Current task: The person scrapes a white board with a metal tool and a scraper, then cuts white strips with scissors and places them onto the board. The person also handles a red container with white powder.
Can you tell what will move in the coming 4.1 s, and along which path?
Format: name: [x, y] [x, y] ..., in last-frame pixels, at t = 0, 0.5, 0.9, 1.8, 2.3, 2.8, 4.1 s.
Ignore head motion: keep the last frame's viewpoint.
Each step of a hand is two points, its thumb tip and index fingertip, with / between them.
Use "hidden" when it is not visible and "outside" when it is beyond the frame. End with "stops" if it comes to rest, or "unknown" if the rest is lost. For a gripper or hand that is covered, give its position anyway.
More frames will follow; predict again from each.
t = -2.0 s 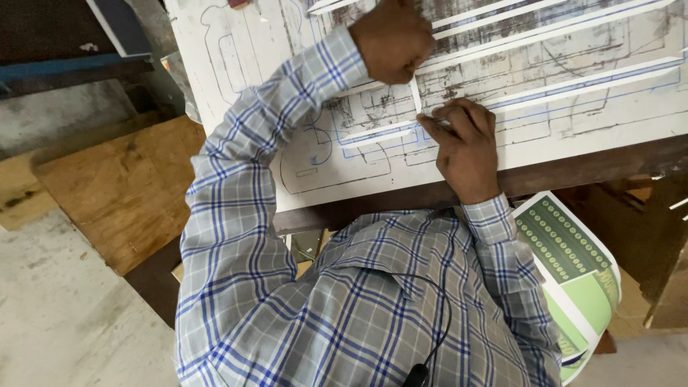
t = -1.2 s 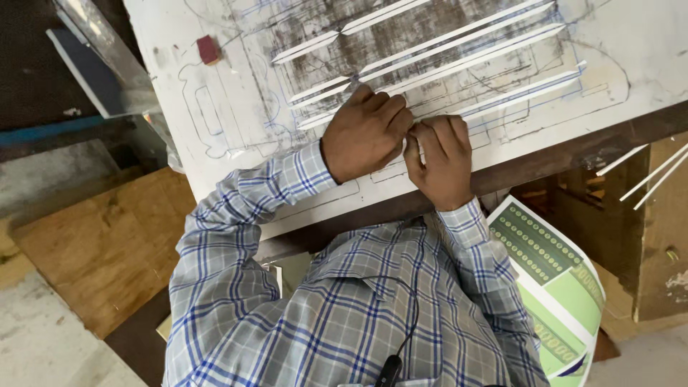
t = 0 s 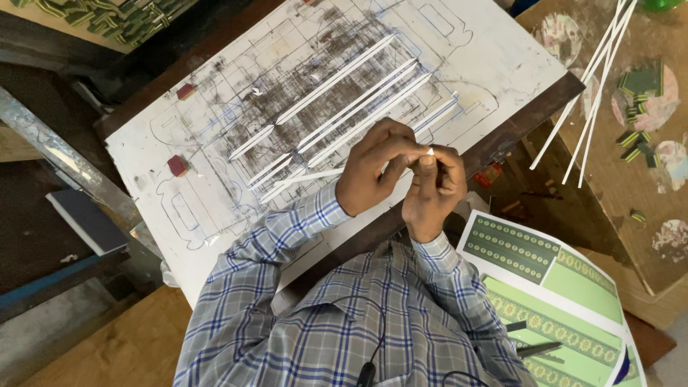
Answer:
white strip: [428, 152] [428, 165] [419, 172] [438, 166] [438, 165] [437, 177] [438, 169]
left hand: [415, 154]/[425, 144] [408, 166]/[412, 153] [400, 164]/[399, 153] [426, 170]/[433, 157] [421, 175]/[427, 151] [408, 173]/[413, 160] [428, 173]/[434, 162]
right hand: [429, 159]/[429, 152] [463, 171]/[467, 164] [446, 189]/[448, 185] [440, 169]/[440, 165] [455, 168]/[456, 163] [467, 186]/[467, 179] [442, 169]/[445, 167]

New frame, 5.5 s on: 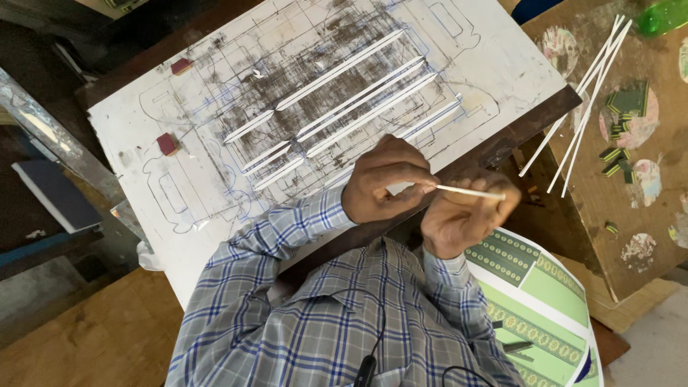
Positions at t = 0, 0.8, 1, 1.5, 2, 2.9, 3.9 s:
white strip: [462, 190] [448, 174] [447, 175] [450, 174] [439, 180] [464, 162] [432, 172]
left hand: [428, 188]/[429, 180] [432, 175]/[440, 166] [432, 177]/[441, 168] [425, 171]/[429, 149] [411, 174]/[416, 162] [399, 149]/[402, 143] [420, 171]/[426, 165]
right hand: [489, 195]/[493, 200] [450, 174]/[452, 171] [447, 174]/[448, 171] [476, 183]/[476, 179] [464, 192]/[466, 185] [481, 164]/[479, 160] [432, 168]/[433, 167]

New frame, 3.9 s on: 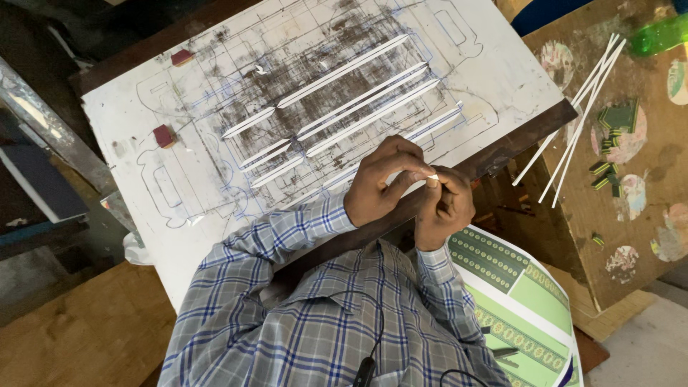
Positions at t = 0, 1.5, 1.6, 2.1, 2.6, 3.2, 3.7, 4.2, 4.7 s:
white strip: [433, 177] [428, 194] [428, 196] [463, 180] [448, 187] [371, 180] [371, 158] [368, 149] [354, 142]
left hand: [422, 176]/[428, 170] [411, 179]/[414, 169] [406, 179]/[410, 171] [426, 184]/[427, 177] [406, 200]/[404, 179] [376, 174]/[377, 177] [369, 153]/[372, 147] [373, 146]/[377, 144] [361, 137]/[363, 140]
right hand: [432, 174]/[434, 173] [436, 212]/[445, 201] [438, 208]/[444, 199] [489, 187]/[489, 184] [470, 185]/[472, 182] [447, 253]/[454, 249] [463, 342]/[468, 350] [540, 241]/[550, 243] [562, 217]/[577, 206]

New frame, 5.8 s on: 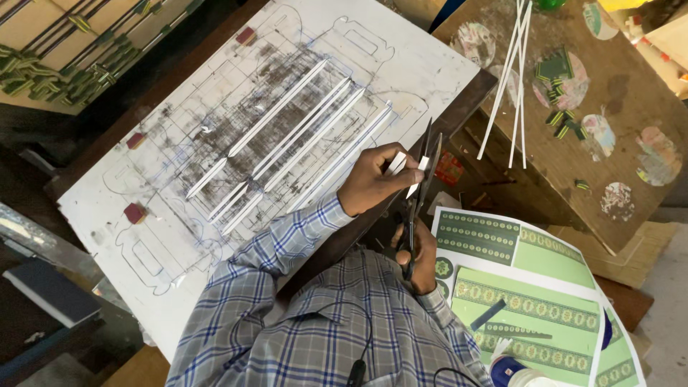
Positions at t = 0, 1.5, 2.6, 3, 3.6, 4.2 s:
white strip: [398, 163] [357, 155] [378, 155] [367, 149] [357, 137] [353, 137]
large black scissors: [416, 199] [415, 203] [398, 199] [391, 195] stops
short white strip piece: [418, 175] hidden [373, 196] stops
short white strip piece: hidden hidden [395, 169] [385, 168] [384, 144] [381, 147]
left hand: [420, 175]/[413, 170] [372, 167]/[370, 162] [400, 166]/[394, 165] [388, 162]/[387, 161] [379, 137]/[375, 137] [377, 141]/[374, 139]
right hand: [402, 255]/[398, 230] [406, 256]/[399, 238] [391, 252]/[392, 239] [382, 240]/[390, 238] [387, 249]/[383, 233] [380, 239]/[388, 238]

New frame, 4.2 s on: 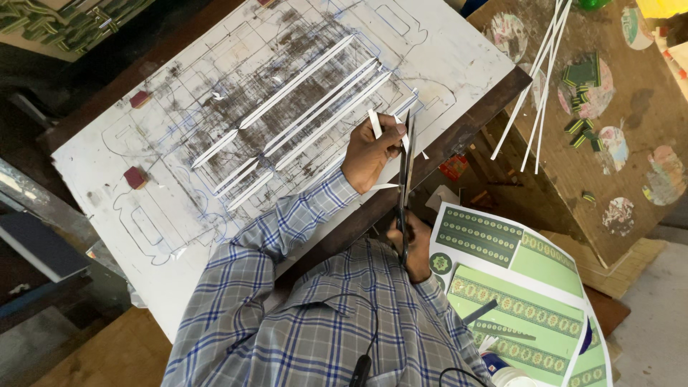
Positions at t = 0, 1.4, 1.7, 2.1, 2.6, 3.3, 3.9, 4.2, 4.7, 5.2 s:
white strip: [375, 124] [371, 138] [380, 144] [378, 143] [377, 123] [372, 126] [352, 125] [370, 130] [387, 139] [392, 148]
short white strip piece: [404, 138] [346, 134] stops
short white strip piece: hidden [385, 150] [400, 159] [398, 162] [402, 135] [400, 136] hidden hidden hidden hidden
left hand: [400, 131]/[396, 128] [393, 146]/[386, 149] [403, 159]/[398, 156] [402, 162]/[397, 158] [399, 128]/[394, 128] [397, 129]/[392, 130] [358, 131]/[371, 126] [375, 142]/[386, 136] [391, 150]/[385, 152] [404, 161]/[397, 160]
right hand: [389, 232]/[395, 231] [396, 239]/[392, 231] [395, 244]/[391, 228] [390, 234]/[396, 232] [399, 243]/[392, 227] [387, 229]/[396, 230] [393, 225]/[398, 235] [390, 229]/[395, 236] [395, 239]/[395, 233] [392, 243]/[393, 231]

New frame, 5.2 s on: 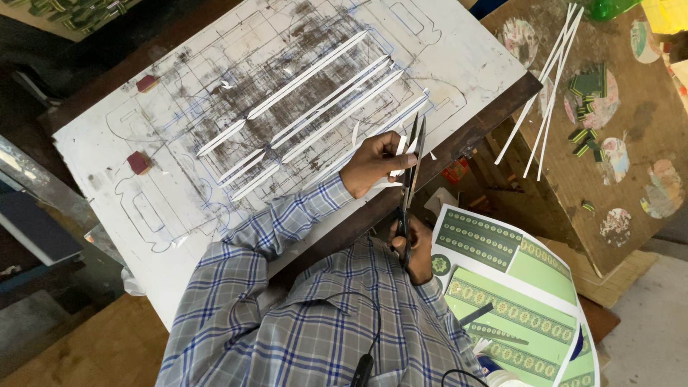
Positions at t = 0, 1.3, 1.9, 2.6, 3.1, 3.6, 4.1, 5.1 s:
white strip: [401, 146] [393, 123] [386, 130] [392, 133] [410, 162] [413, 160] [412, 131] [414, 131]
left hand: [412, 160]/[405, 159] [416, 129]/[412, 129] [408, 135]/[404, 134] [390, 144]/[400, 135] [413, 163]/[409, 159] [416, 161]/[413, 155] [412, 128]/[412, 124] [412, 131]/[409, 127]

